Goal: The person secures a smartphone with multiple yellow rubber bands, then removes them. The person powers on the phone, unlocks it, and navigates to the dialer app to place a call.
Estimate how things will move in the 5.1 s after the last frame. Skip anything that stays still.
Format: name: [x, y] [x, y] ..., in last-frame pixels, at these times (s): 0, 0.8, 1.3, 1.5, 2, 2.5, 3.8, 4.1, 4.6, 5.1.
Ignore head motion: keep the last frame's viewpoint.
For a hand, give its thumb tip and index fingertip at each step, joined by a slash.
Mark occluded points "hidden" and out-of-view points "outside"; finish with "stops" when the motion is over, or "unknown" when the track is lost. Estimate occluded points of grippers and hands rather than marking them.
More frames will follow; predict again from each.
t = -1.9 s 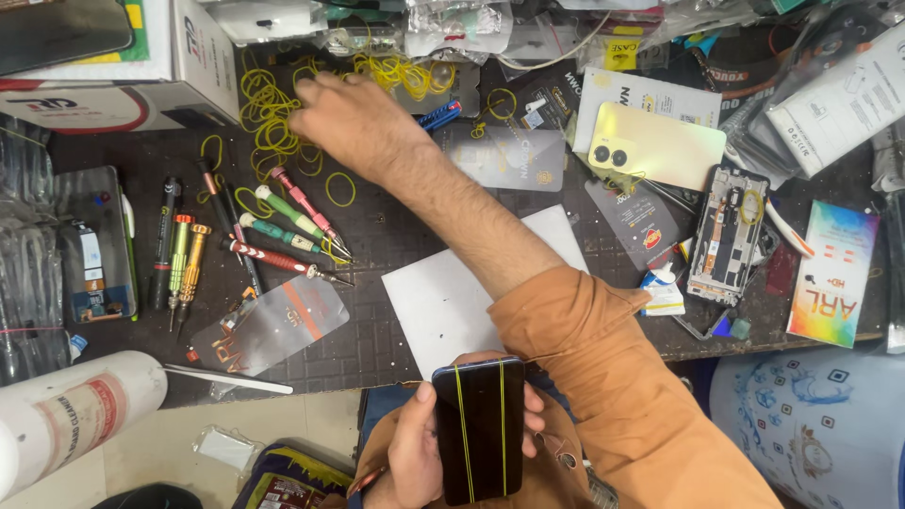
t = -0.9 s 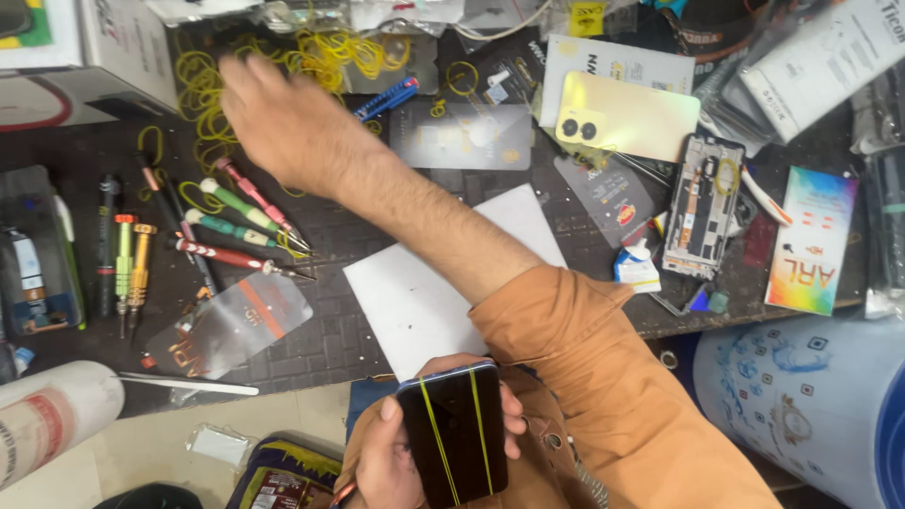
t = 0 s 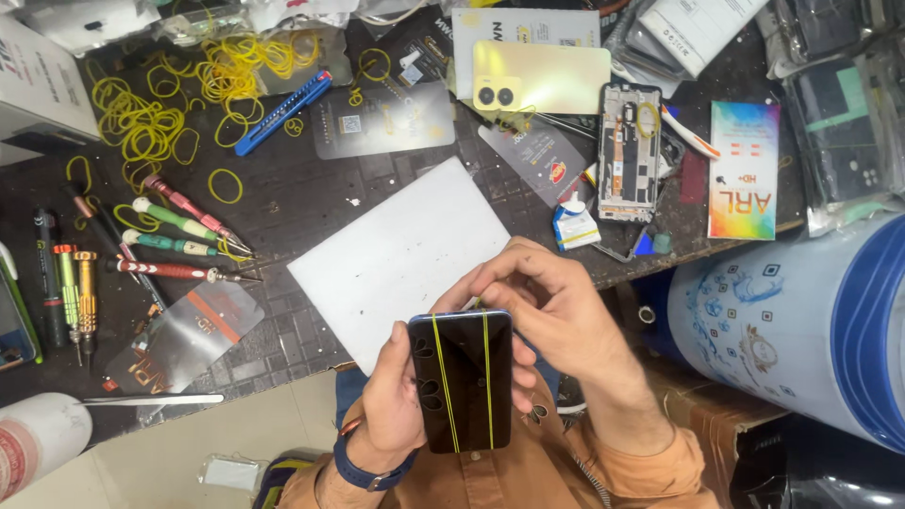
blue smartphone with black screen: [462, 382] [384, 415] [447, 415] [445, 399] [476, 431] [483, 390] [471, 401] [449, 404] [450, 410] [439, 371]
yellow rubber band: [477, 300] [513, 330] [464, 339] [440, 360] [532, 325] [476, 398] [470, 369] [465, 361] [468, 359] [429, 309]
left hand: [392, 314]/[485, 273] [303, 358]/[415, 360] [427, 358]/[475, 377] [412, 325]/[482, 352] [488, 469]/[512, 373] [482, 418]/[487, 367] [476, 387]/[479, 352] [422, 358]/[480, 318] [422, 344]/[495, 350] [380, 326]/[473, 301]
right hand: [492, 292]/[487, 296] [639, 269]/[618, 311] [548, 368]/[498, 321] [507, 400]/[474, 368] [593, 281]/[568, 274] [500, 404]/[485, 397] [512, 388]/[494, 359] [512, 355]/[502, 311] [515, 362]/[504, 325] [526, 351]/[542, 316]

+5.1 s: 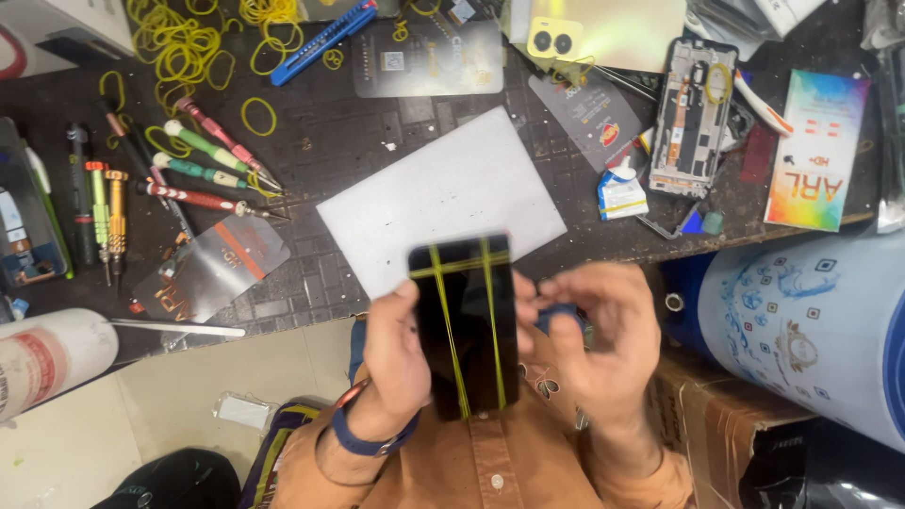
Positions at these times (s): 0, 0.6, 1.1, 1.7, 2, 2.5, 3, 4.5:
blue smartphone with black screen: [464, 328] [411, 291] [421, 295] [531, 337] [484, 340] [496, 361] [467, 339] [465, 380]
yellow rubber band: [460, 264] [340, 260] [349, 265] [477, 393] [472, 398] [478, 412] [468, 388] [461, 423]
yellow rubber band: [400, 31] [400, 31] [400, 31] [400, 31] [400, 31] [400, 31] hidden [550, 286]
left hand: [408, 275]/[506, 261] [311, 303]/[362, 200] [331, 304]/[371, 211] [414, 324]/[488, 330] [478, 350]/[526, 308] [461, 322]/[541, 328] [409, 296]/[510, 285] [403, 311]/[496, 339]
right hand: [557, 317]/[578, 283] [474, 377]/[509, 361] [491, 390]/[523, 322] [583, 285]/[570, 268] [485, 280]/[476, 271] [428, 32]/[423, 15] [455, 38]/[463, 33] [622, 240]/[627, 266]

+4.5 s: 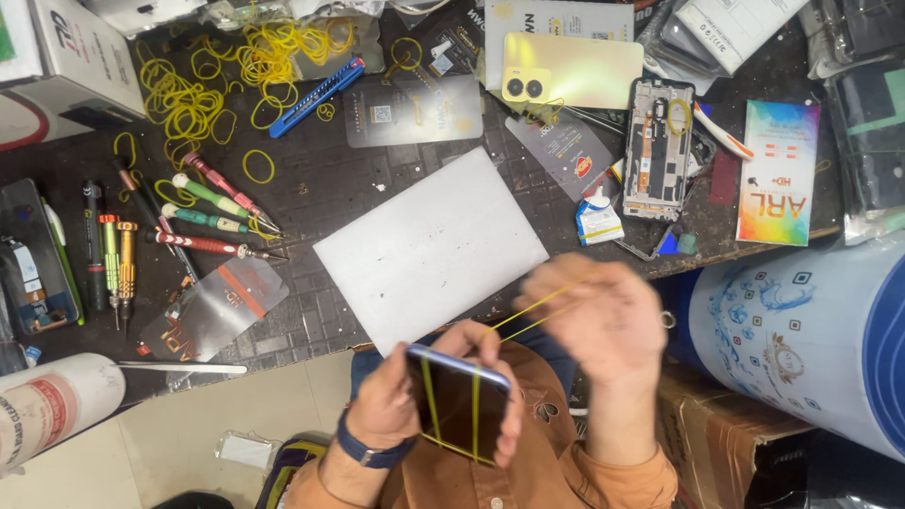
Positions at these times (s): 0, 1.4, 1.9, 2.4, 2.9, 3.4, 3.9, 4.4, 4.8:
blue smartphone with black screen: [458, 406] [491, 379] [491, 383] [519, 412] [486, 359] [463, 395] [467, 396] [469, 377] [437, 376]
yellow rubber band: [455, 448] hidden hidden hidden hidden [441, 462] [442, 461] [448, 436] [424, 432]
yellow rubber band: [534, 311] [526, 303] [491, 380] [537, 386] [481, 351] [482, 345] [487, 345] [480, 327] [436, 334]
left hand: [396, 342]/[486, 364] [461, 415]/[520, 338] [506, 401]/[505, 348] [505, 434]/[538, 358] [502, 395]/[480, 331] [436, 338]/[500, 341] [445, 331]/[507, 341] [434, 330]/[511, 357] [381, 347]/[478, 359]
right hand: [601, 264]/[608, 288] [567, 288]/[529, 263] [517, 386]/[510, 376] [553, 320]/[523, 305] [522, 414]/[491, 364] [528, 351]/[517, 321] [531, 355]/[524, 323] [511, 325]/[503, 307] [344, 110]/[348, 103]

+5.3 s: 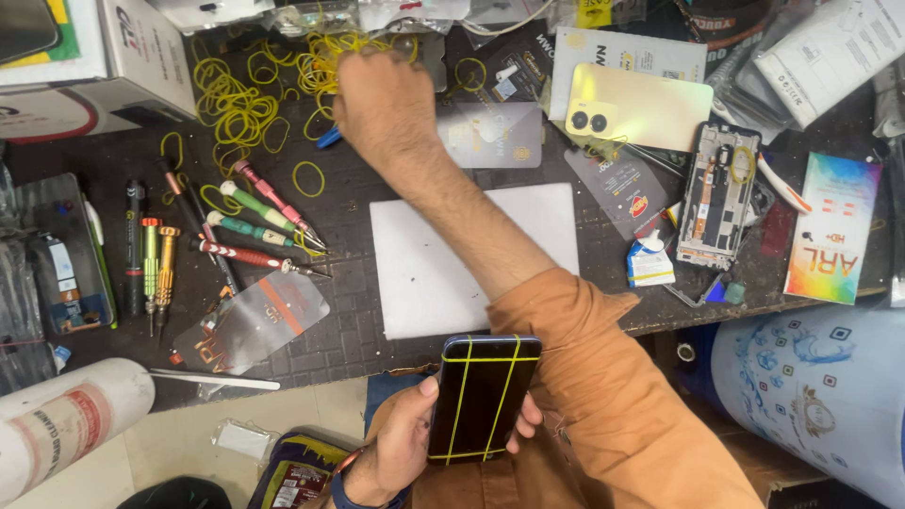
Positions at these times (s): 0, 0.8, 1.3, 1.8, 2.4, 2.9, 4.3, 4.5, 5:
blue smartphone with black screen: [481, 399] [471, 362] [496, 363] [499, 375] [497, 406] [520, 400] [553, 408] [523, 440] [538, 399]
yellow rubber band: [467, 454] [476, 429] [501, 434] [492, 442] [466, 454] [495, 465] hidden hidden hidden
yellow rubber band: [491, 359] [471, 314] [496, 305] [505, 323] [531, 365] [537, 351] [565, 391] [525, 426] [530, 383]
yellow rubber band: hidden [458, 130] [531, 235] [598, 330] [502, 376] [513, 403] [535, 430] [594, 423] [557, 406]
left hand: [432, 369]/[519, 378] [418, 338]/[517, 343] [447, 324]/[541, 330] [447, 337]/[538, 350] [487, 365]/[523, 382] [484, 360]/[535, 376] [546, 449]/[569, 413] [536, 475]/[574, 427] [511, 464]/[504, 402]
right hand: [348, 98]/[361, 90] [474, 116]/[473, 104] [544, 324]/[543, 329] [650, 287]/[650, 307] [561, 417]/[511, 371] [566, 439]/[554, 417] [575, 463]/[578, 442] [696, 383]/[651, 390] [539, 454]/[538, 433]

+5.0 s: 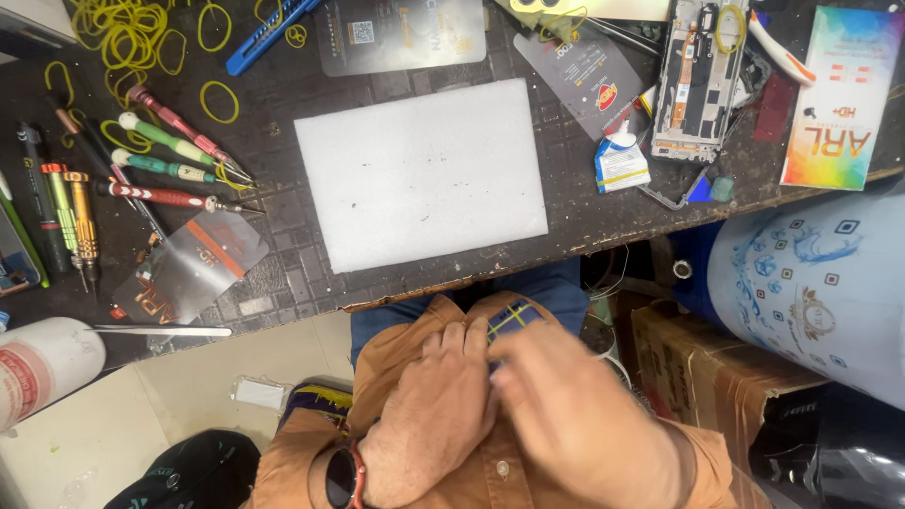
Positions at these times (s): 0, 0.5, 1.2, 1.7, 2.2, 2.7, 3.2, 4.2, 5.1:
blue smartphone with black screen: [512, 325] [488, 308] [478, 341] [475, 341] [483, 348] [480, 345] [506, 356] [377, 313] [413, 313]
yellow rubber band: hidden hidden [465, 420] [468, 418] [471, 429] [473, 426] [470, 428] [319, 280] [384, 262]
yellow rubber band: [492, 307] [500, 273] [486, 270] [480, 272] [488, 282] [484, 276] [534, 298] [445, 361] [454, 375]
yellow rubber band: [521, 328] [487, 315] [479, 322] [475, 332] [481, 347] [480, 341] [507, 357] [401, 332] [427, 336]
left hand: [486, 391]/[477, 331] [503, 348]/[490, 318] [421, 296]/[519, 320] [422, 311]/[516, 321] [420, 320]/[519, 336] [419, 316]/[521, 325] [456, 326]/[527, 302] [293, 335]/[396, 252] [341, 292]/[453, 258]
right hand: [504, 378]/[503, 358] [524, 369]/[518, 342] [547, 318]/[544, 320] [541, 329]/[539, 333] [545, 342]/[546, 344] [551, 332]/[545, 323] [562, 326]/[544, 278] [509, 198]/[500, 177] outside

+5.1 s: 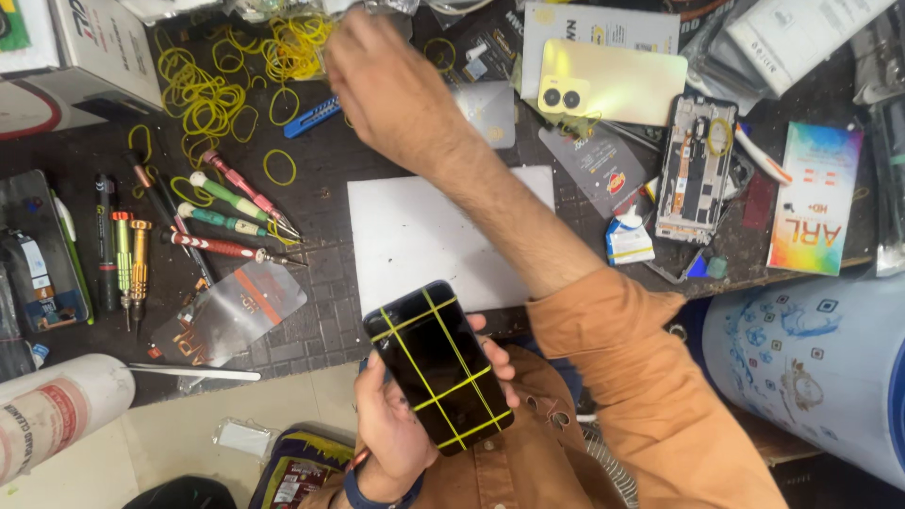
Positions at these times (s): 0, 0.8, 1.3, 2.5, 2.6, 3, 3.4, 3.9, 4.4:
blue smartphone with black screen: [438, 368] [479, 380] [460, 401] [513, 396] [513, 400] [485, 433] [511, 404] [511, 424] [523, 429]
yellow rubber band: [414, 318] [479, 328] [480, 361] hidden hidden [482, 428] [496, 424] [512, 420] hidden
yellow rubber band: [475, 430] [484, 447] [431, 459] hidden hidden hidden hidden hidden hidden
yellow rubber band: [451, 390] [482, 405] [446, 424] hidden hidden hidden hidden hidden hidden
yellow rubber band: hidden hidden [611, 314] [520, 404] [514, 410] [576, 389] [535, 415] [580, 415] hidden
left hand: [374, 344]/[476, 317] [412, 331]/[478, 322] [419, 348]/[491, 384] [499, 429]/[492, 396] [499, 436]/[504, 394] [519, 470]/[556, 413] [489, 444]/[489, 378] [531, 455]/[562, 412] [488, 454]/[492, 388]
right hand: [334, 81]/[337, 66] [531, 334]/[500, 323] [726, 326]/[702, 262] [521, 485]/[509, 460] [510, 457]/[501, 433] [690, 345]/[652, 384] [548, 452]/[537, 437] [648, 435]/[598, 411] [548, 435]/[537, 391]

